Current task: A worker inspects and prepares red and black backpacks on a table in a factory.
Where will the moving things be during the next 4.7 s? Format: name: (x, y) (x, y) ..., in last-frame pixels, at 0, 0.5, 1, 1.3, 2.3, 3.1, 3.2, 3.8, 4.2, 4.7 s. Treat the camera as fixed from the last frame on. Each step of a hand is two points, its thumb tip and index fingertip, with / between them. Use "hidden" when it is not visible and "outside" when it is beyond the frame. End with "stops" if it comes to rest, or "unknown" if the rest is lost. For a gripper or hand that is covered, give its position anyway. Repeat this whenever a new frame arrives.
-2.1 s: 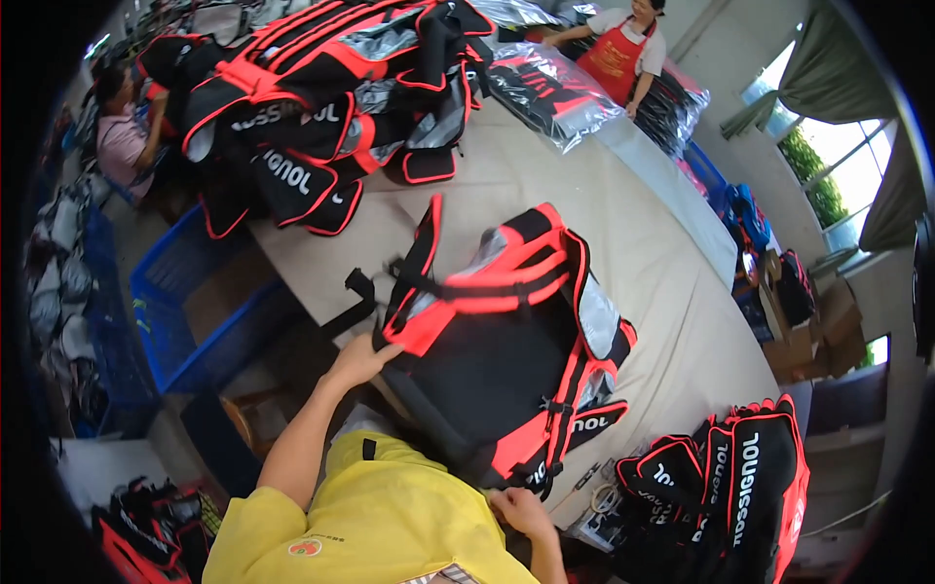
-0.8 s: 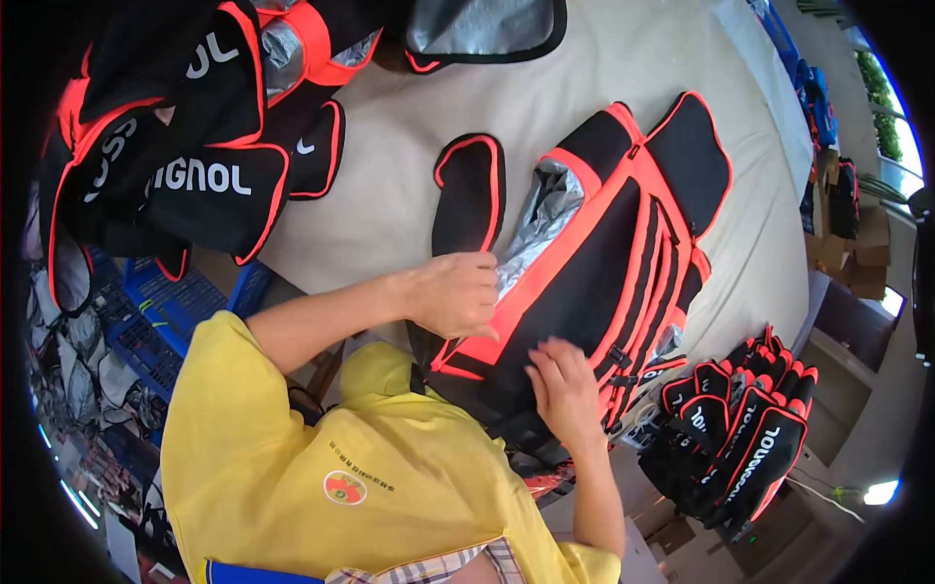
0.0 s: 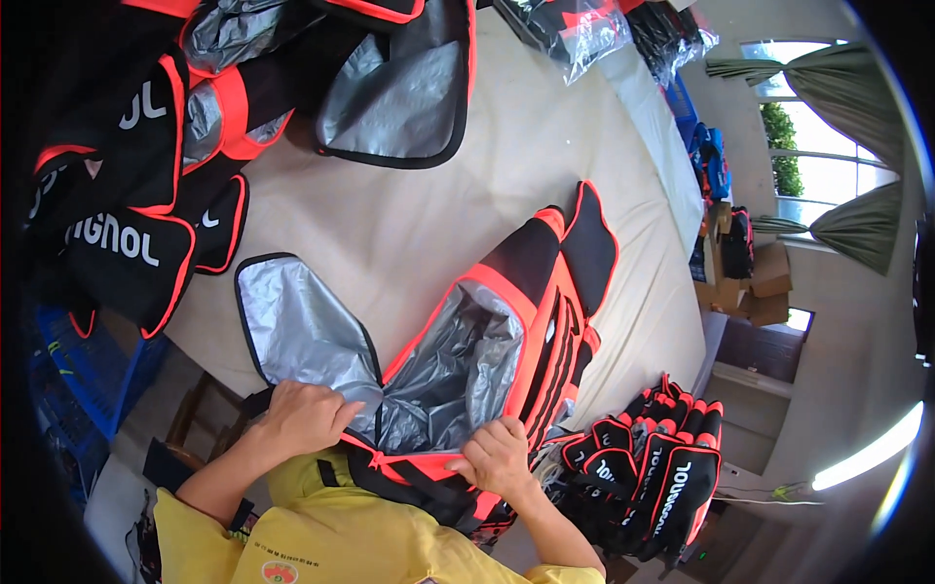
red and black backpack: (489, 358) (499, 359) (487, 362) (465, 361) (461, 338) (479, 349) (478, 346) (467, 342) (458, 353) (473, 345)
left hand: (356, 407)/(330, 412) (522, 364)/(526, 349) (381, 479)/(360, 464) (344, 474)/(324, 465) (323, 328)/(336, 290) (332, 358)/(341, 316) (326, 352)/(335, 309) (314, 335)/(323, 294) (308, 325)/(318, 284) (556, 295)/(566, 293)
right hand: (442, 459)/(474, 456) (446, 450)/(472, 461) (453, 446)/(472, 430) (489, 359)/(511, 338) (478, 358)/(499, 340) (473, 365)/(499, 346) (465, 363)/(490, 342) (452, 349)/(479, 330) stops

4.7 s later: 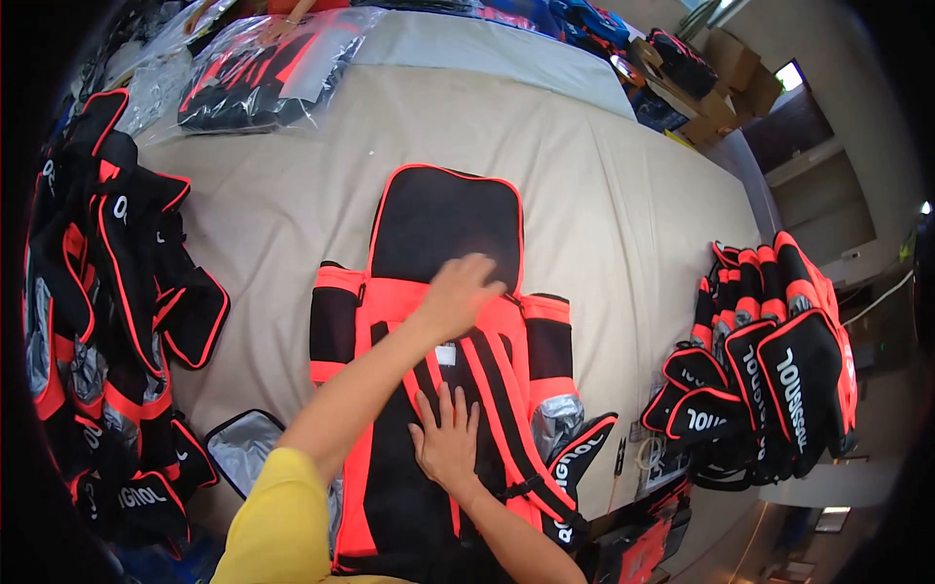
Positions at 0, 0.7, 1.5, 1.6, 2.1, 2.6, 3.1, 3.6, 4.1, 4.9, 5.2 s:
red and black backpack: (435, 409) (437, 405) (437, 436) (435, 435) (428, 433) (426, 435) (427, 416) (426, 426) (420, 428) (407, 416) (404, 419)
left hand: (478, 300)/(490, 287) (388, 208)/(383, 220) (351, 378)/(384, 374) (350, 376)/(384, 371) (398, 468)/(414, 445) (353, 417)/(373, 400) (399, 282)/(390, 249) (396, 426)/(380, 387) (320, 415)/(309, 379) (290, 320)/(338, 313) (294, 318)/(340, 312)
right hand: (412, 426)/(421, 394) (415, 430)/(425, 397) (418, 439)/(420, 411) (420, 439)/(423, 411) (423, 438)/(422, 412) (422, 434)/(425, 410) (421, 429)/(428, 396) (427, 431)/(451, 396) (409, 400)/(413, 369) stops

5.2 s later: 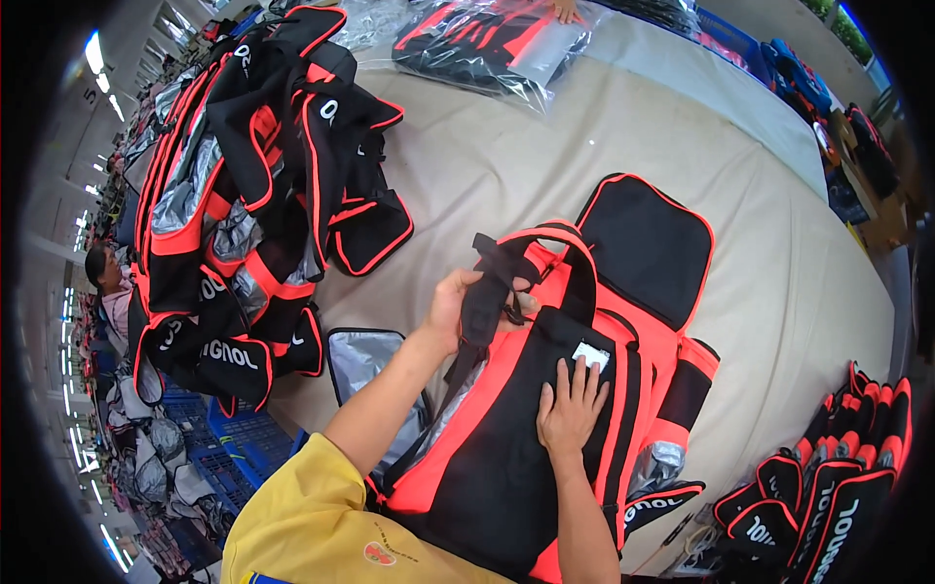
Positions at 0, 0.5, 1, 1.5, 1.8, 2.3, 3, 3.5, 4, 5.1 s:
red and black backpack: (533, 401) (518, 447) (542, 453) (544, 437) (552, 426) (561, 422) (561, 430) (553, 444) (576, 488) (548, 454)
left hand: (481, 271)/(525, 283) (557, 374)/(513, 276) (479, 487)/(482, 461) (478, 477)/(483, 458) (473, 483)/(479, 467) (464, 491)/(471, 478) (453, 487)/(460, 478) (518, 525)/(532, 510) (598, 441)/(602, 420) (567, 409)/(564, 381)
right hand: (548, 386)/(565, 362) (558, 369)/(573, 346) (547, 487)/(534, 481) (562, 518)/(563, 499) (598, 518)/(633, 498) (696, 425)/(678, 419) (697, 442)/(653, 432) (507, 539)/(545, 524) (547, 566)/(604, 550) (589, 524)/(596, 526)

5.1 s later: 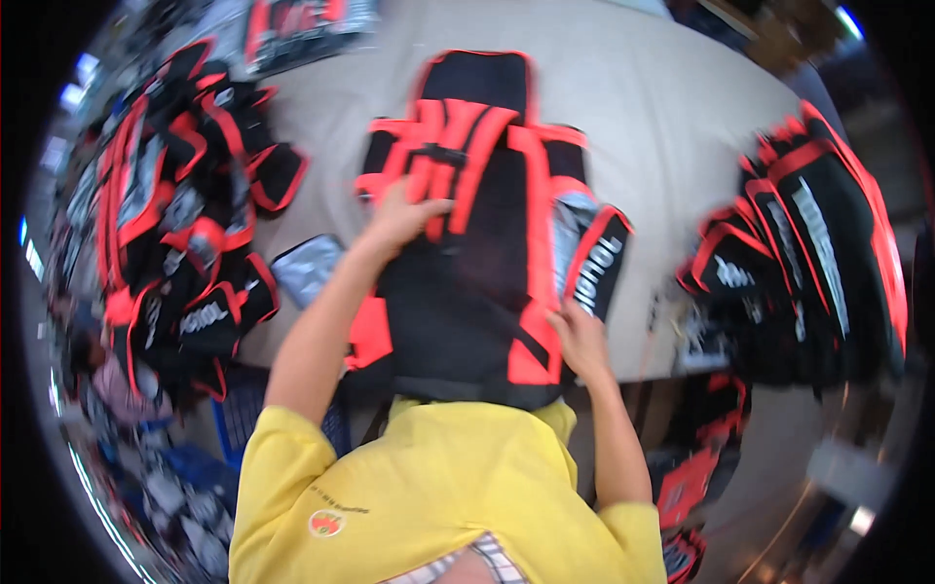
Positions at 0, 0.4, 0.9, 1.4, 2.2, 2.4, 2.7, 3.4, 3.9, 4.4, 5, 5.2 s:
red and black backpack: (465, 255) (459, 253) (466, 245) (471, 239) (468, 256) (459, 260) (462, 259) (426, 303) (427, 322) (431, 319) (473, 310) (474, 315)
left hand: (452, 201)/(444, 188) (485, 206)/(476, 195) (428, 182)/(404, 174) (431, 199)/(406, 186) (463, 282)/(439, 279) (371, 328)/(364, 318) (367, 380)/(347, 364) (258, 433)/(288, 385) (268, 347)/(265, 331) (325, 313)/(323, 281) (383, 323)/(395, 311) (344, 315)/(363, 300)
right hand: (549, 321)/(560, 324) (560, 389)/(564, 386) (534, 231)/(538, 191) (536, 253)/(545, 219) (500, 284)/(504, 263) (545, 330)/(545, 317) (525, 412)/(534, 401) (581, 400)/(568, 402) (599, 421)/(589, 406) (613, 421)/(604, 398) (671, 445)/(635, 363) (683, 437)/(649, 348)

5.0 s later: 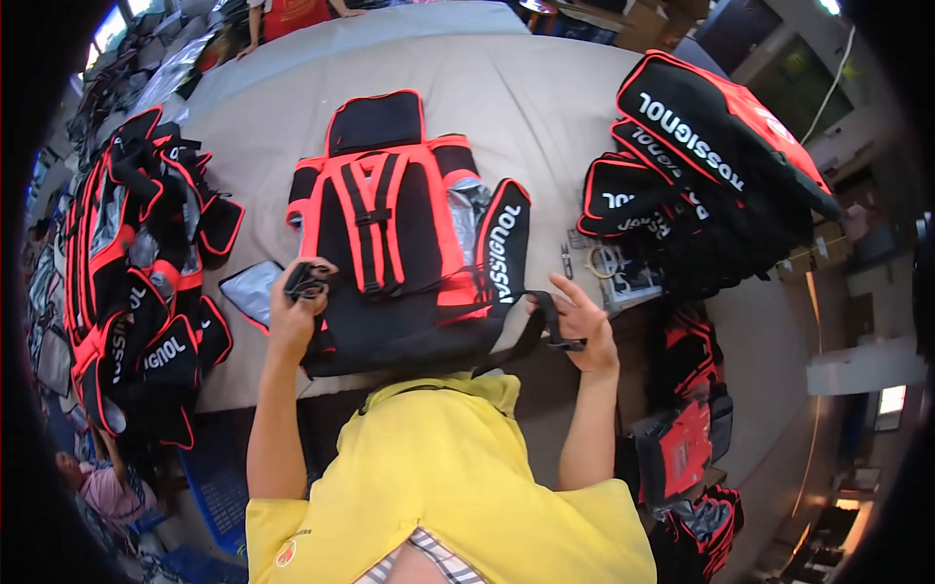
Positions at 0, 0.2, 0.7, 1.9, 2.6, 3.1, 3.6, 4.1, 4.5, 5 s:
small thread snips: (567, 260) (567, 260) (567, 260) (567, 260) (556, 272) (489, 296) (486, 298) stops
left hand: (320, 285)/(328, 272) (287, 279)/(302, 273) (266, 284)/(277, 276) (436, 361)/(435, 310) (453, 316)/(444, 302) (457, 310)/(459, 301) (460, 306)/(464, 303) (463, 304)/(464, 301) (464, 304)/(464, 303) (460, 293)/(460, 292)
right hand: (609, 323)/(549, 281) (612, 303)/(551, 254) (464, 209)/(463, 217) (542, 288)/(540, 290) (549, 285)/(547, 283) (496, 304)/(502, 299) (490, 308)/(497, 305) (487, 309)/(496, 305) (486, 308)/(497, 306) (497, 303)/(502, 299)

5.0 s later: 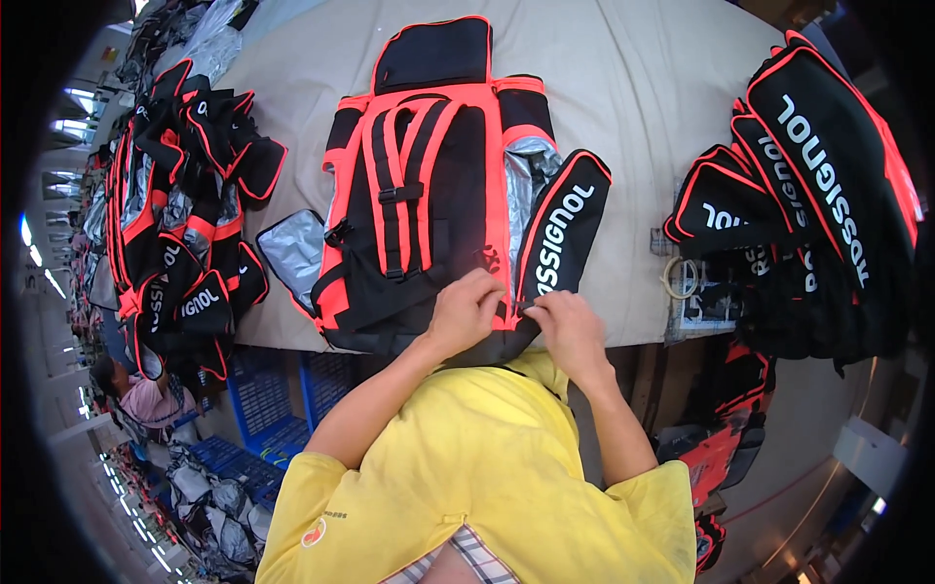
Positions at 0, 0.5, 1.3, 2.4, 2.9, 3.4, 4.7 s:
red and black backpack: (428, 212) (420, 224) (417, 206) (430, 180) (295, 180) (374, 213) (403, 211)
small thread snips: (524, 307) (645, 285) stops
left hand: (496, 291)/(497, 290) (337, 356)/(328, 357) (354, 240)/(348, 229) (378, 280)/(367, 256) (455, 357)/(470, 318) (330, 338)/(301, 319) (370, 342)/(367, 297)
right hand: (539, 308)/(548, 303) (610, 295)/(628, 277) (518, 248)/(541, 241) (584, 242)/(589, 217) (274, 296)/(222, 243) (506, 297)/(492, 234) (528, 291)/(519, 268)

